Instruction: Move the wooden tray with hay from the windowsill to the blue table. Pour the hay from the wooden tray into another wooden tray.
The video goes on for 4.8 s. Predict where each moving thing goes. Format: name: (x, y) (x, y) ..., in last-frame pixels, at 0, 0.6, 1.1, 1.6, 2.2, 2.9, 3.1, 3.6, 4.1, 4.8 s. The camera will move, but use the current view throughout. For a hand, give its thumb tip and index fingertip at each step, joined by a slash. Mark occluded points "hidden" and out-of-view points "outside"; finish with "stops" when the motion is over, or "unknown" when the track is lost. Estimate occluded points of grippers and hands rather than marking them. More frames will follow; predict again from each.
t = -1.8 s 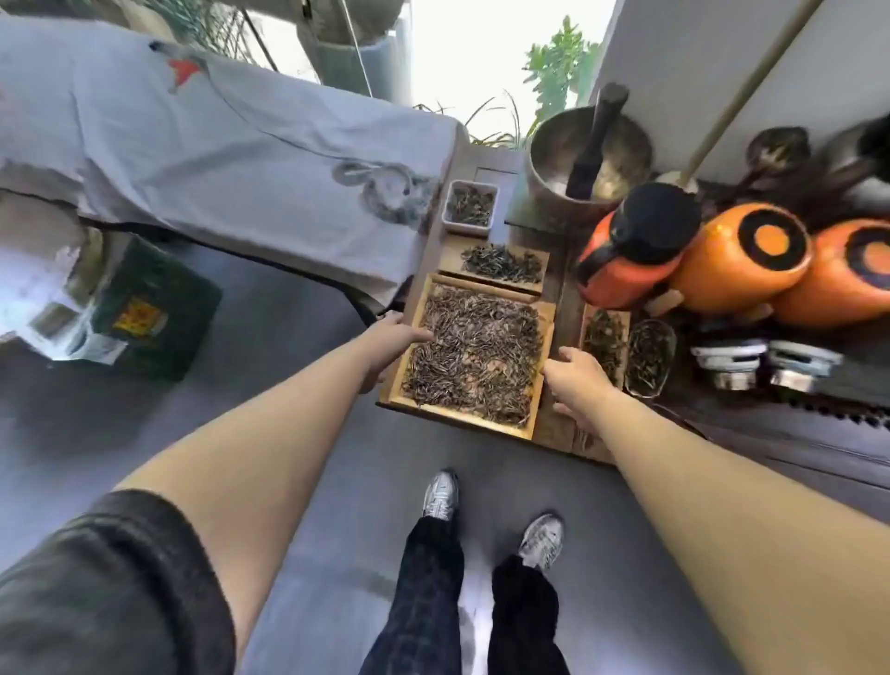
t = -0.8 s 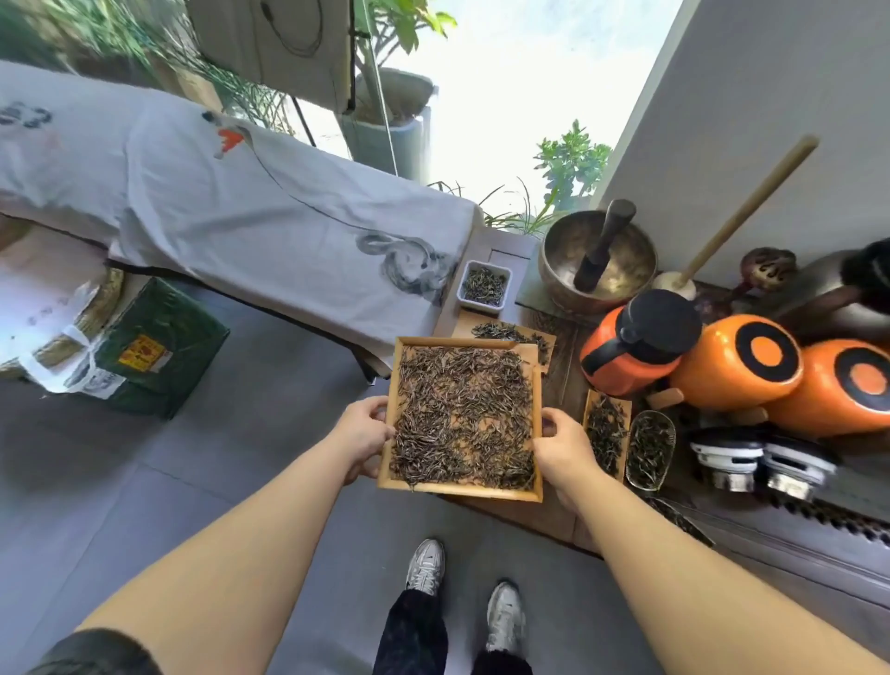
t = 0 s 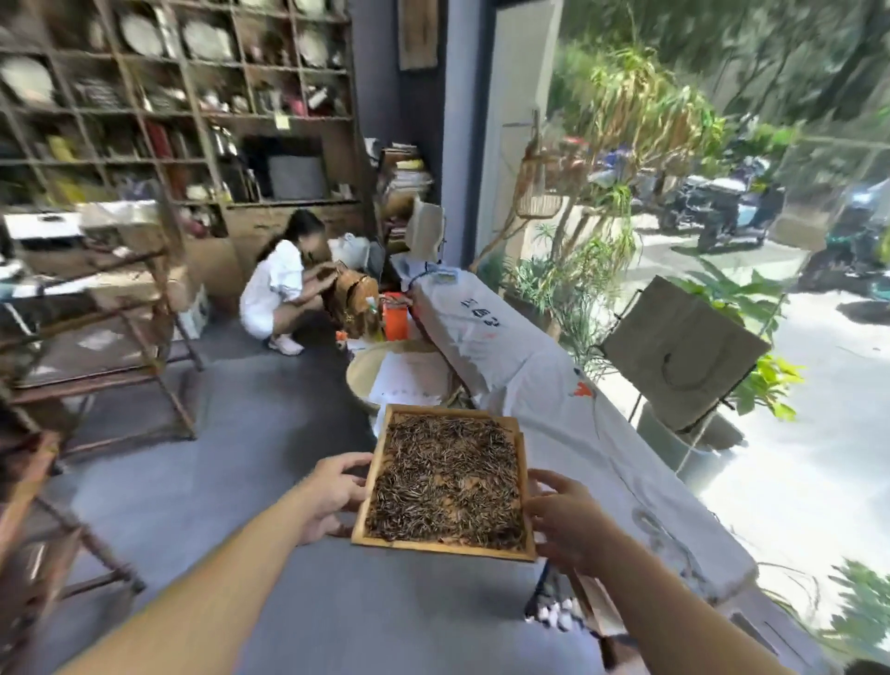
square wooden tray: (448, 482) (147, 361) (80, 298) (48, 247) outside outside outside outside outside outside
pile of hay (dried tea leaves): (448, 480) (147, 359) (79, 297) (47, 247) outside outside outside outside outside outside
left hand: (361, 507)/(384, 467) (58, 400)/(69, 364) (10, 333)/(23, 313) outside outside outside outside outside outside outside
right hand: (518, 515)/(515, 478) (227, 361)/(217, 343) (147, 291)/(131, 283) (105, 240)/(91, 236) (1, 217)/outside outside outside outside outside outside

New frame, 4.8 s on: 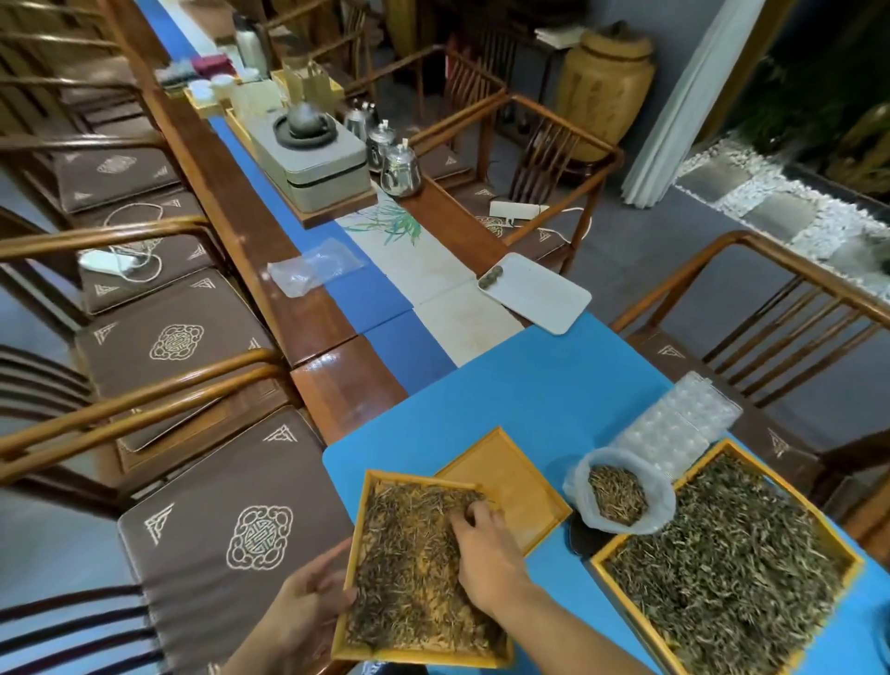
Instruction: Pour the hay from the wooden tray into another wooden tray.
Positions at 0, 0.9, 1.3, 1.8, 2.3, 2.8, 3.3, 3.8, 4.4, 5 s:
square wooden tray: (424, 568) (416, 582) stops
pile of hay (dried tea leaves): (421, 565) (406, 576) (404, 579) (412, 582) (415, 593) (426, 577) (442, 572) (443, 576) (446, 577) (450, 572)
left hand: (358, 610)/(369, 551) (355, 628)/(360, 562) (354, 626)/(360, 558) (357, 621)/(361, 559) (358, 620)/(363, 559) (354, 625)/(358, 564) stops
right hand: (476, 555)/(457, 506) (450, 549)/(433, 496) (440, 542)/(418, 485) (453, 550)/(422, 497) (406, 536)/(377, 485) (461, 554)/(441, 499) (478, 547)/(464, 500) (476, 555)/(448, 504) (480, 554)/(453, 502) (481, 547)/(461, 502)

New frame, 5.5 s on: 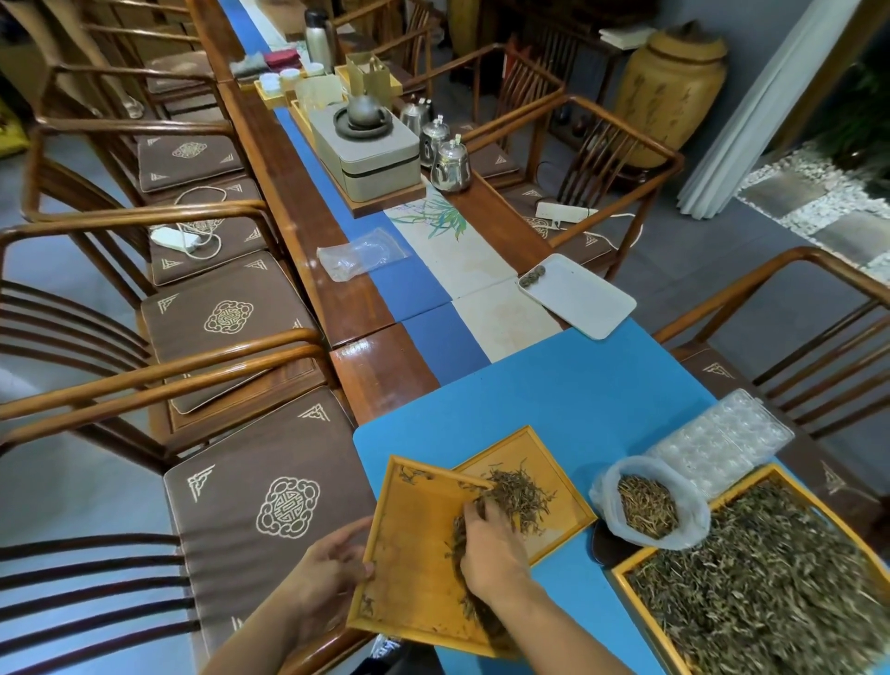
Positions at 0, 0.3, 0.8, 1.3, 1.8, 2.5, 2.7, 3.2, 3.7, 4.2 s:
pile of hay (dried tea leaves): (506, 504) (479, 553) (510, 503) (514, 496) (514, 494) (516, 506) (514, 501) (514, 496) stops
right hand: (480, 545)/(475, 489) (503, 528)/(495, 475) (503, 550)/(492, 491) (503, 557)/(489, 500) (503, 549)/(478, 486) (513, 578)/(483, 528) (517, 566)/(489, 506) (512, 562)/(486, 498) (523, 585)/(485, 539) (515, 559)/(489, 495)

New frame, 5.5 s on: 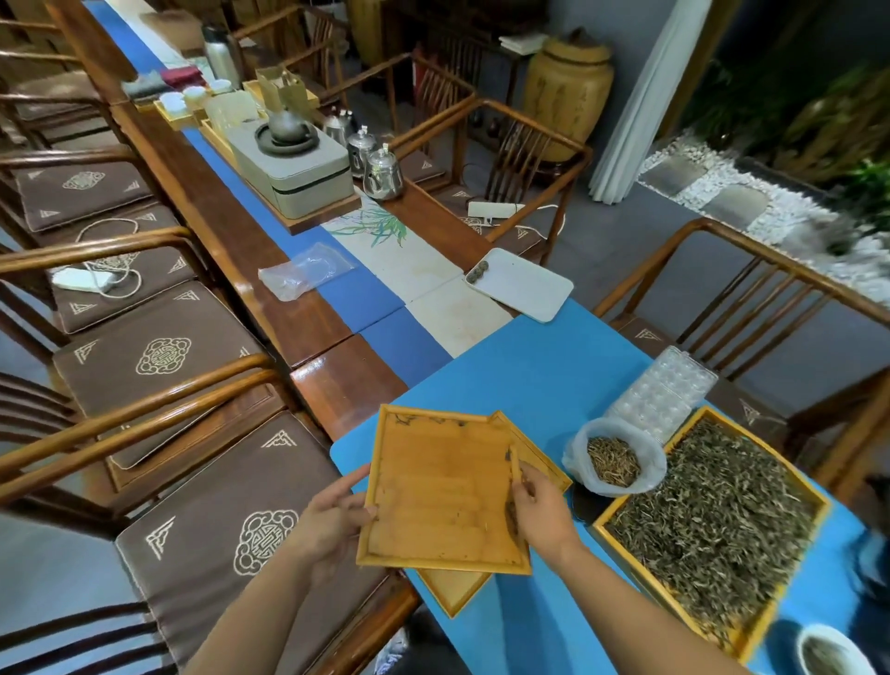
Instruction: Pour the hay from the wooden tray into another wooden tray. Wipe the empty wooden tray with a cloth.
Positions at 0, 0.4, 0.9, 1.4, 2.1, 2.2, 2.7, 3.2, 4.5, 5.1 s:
square wooden tray: (444, 488) (513, 478) (629, 581) (681, 656) (632, 617) (618, 606) (512, 553) (435, 540) stops
gray-brown cloth: hidden hidden outside outside outside outside (582, 528) (401, 475) (408, 478) (488, 479)
left hand: (377, 522)/(379, 476) (441, 479)/(450, 439) (546, 542)/(568, 501) (593, 604)/(616, 562) (552, 593)/(569, 543) (542, 585)/(558, 538) (451, 559)/(453, 508) (379, 551)/(389, 504) (388, 569)/(390, 518) (383, 576)/(380, 525)
right hand: (515, 479)/(503, 464) (597, 502)/(589, 476) outside outside outside outside (583, 543)/(574, 498) (424, 488)/(409, 462) (427, 487)/(407, 458) (506, 493)/(488, 468)

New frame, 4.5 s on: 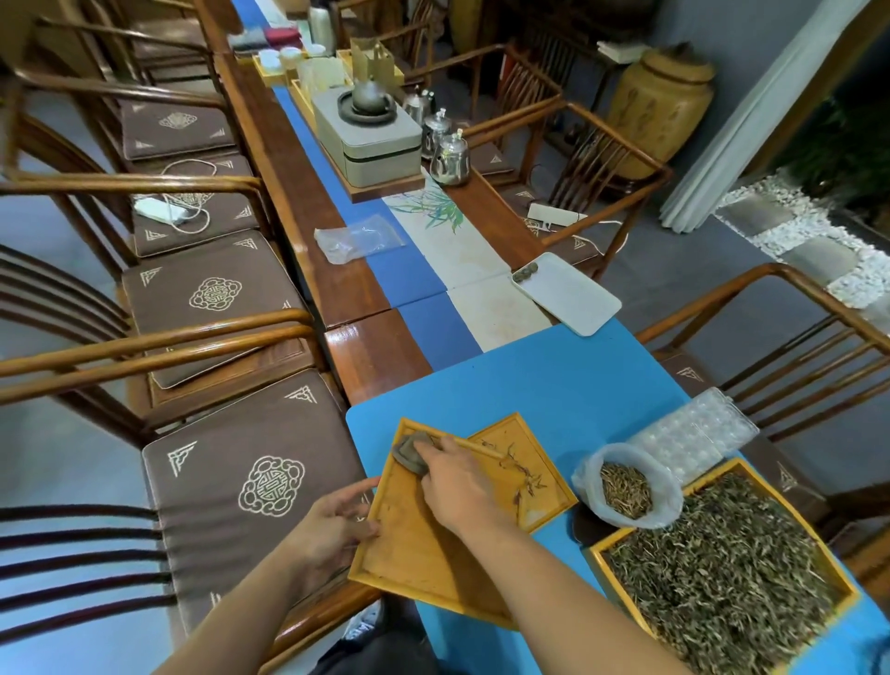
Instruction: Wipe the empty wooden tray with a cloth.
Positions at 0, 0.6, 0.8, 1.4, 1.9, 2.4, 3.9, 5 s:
square wooden tray: (437, 520) (433, 524) (435, 526) (442, 530) (438, 526) (435, 524) (453, 489) (449, 467)
gray-brown cloth: (414, 454) (492, 474) (434, 450) (450, 462) (451, 452) (456, 467) (410, 477) (446, 505)
left hand: (377, 535)/(389, 488) (371, 540)/(378, 492) (374, 542)/(382, 495) (379, 541)/(387, 497) (378, 538)/(384, 494) (374, 541)/(380, 496) (393, 515)/(396, 473) (399, 468)/(404, 461)
right hand: (430, 467)/(418, 435) (508, 493)/(495, 464) (447, 466)/(438, 436) (466, 475)/(452, 456) (464, 466)/(456, 437) (471, 486)/(460, 458) (422, 497)/(398, 468) (460, 515)/(431, 509)

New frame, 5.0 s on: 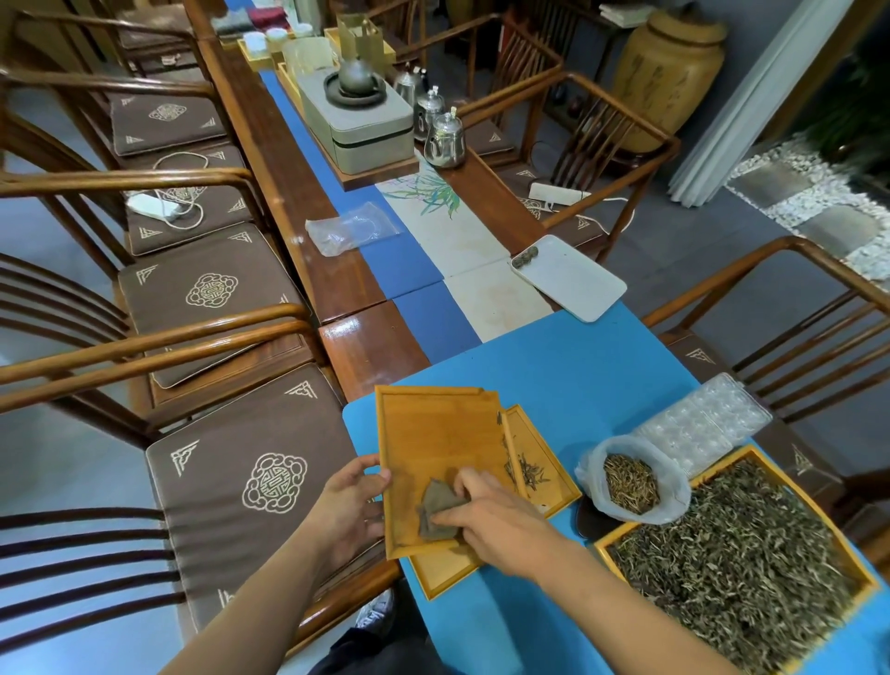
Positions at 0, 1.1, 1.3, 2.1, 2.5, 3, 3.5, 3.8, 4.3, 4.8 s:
square wooden tray: (445, 468) (436, 469) (434, 469) (430, 481) (436, 477) (424, 497) (430, 522) (422, 511) (419, 529) (418, 526)
gray-brown cloth: (441, 509) (409, 512) (419, 525) (454, 499) (514, 504) (533, 556) (518, 501) (540, 561) (516, 538) (530, 576)
left hand: (393, 472)/(398, 463) (383, 476)/(390, 465) (378, 474)/(386, 465) (373, 482)/(388, 472) (373, 480)/(384, 472) (362, 493)/(376, 490) (357, 508)/(370, 507) (346, 504)/(361, 504) (346, 510)/(364, 512) (347, 508)/(364, 510)
right hand: (457, 519)/(426, 512) (419, 532)/(405, 517) (432, 538)/(413, 536) (472, 505)/(439, 502) (514, 493)/(477, 478) (520, 534)/(494, 546) (509, 468)/(486, 463) (522, 536)/(488, 560) (502, 515)/(485, 522) (521, 543)/(491, 573)

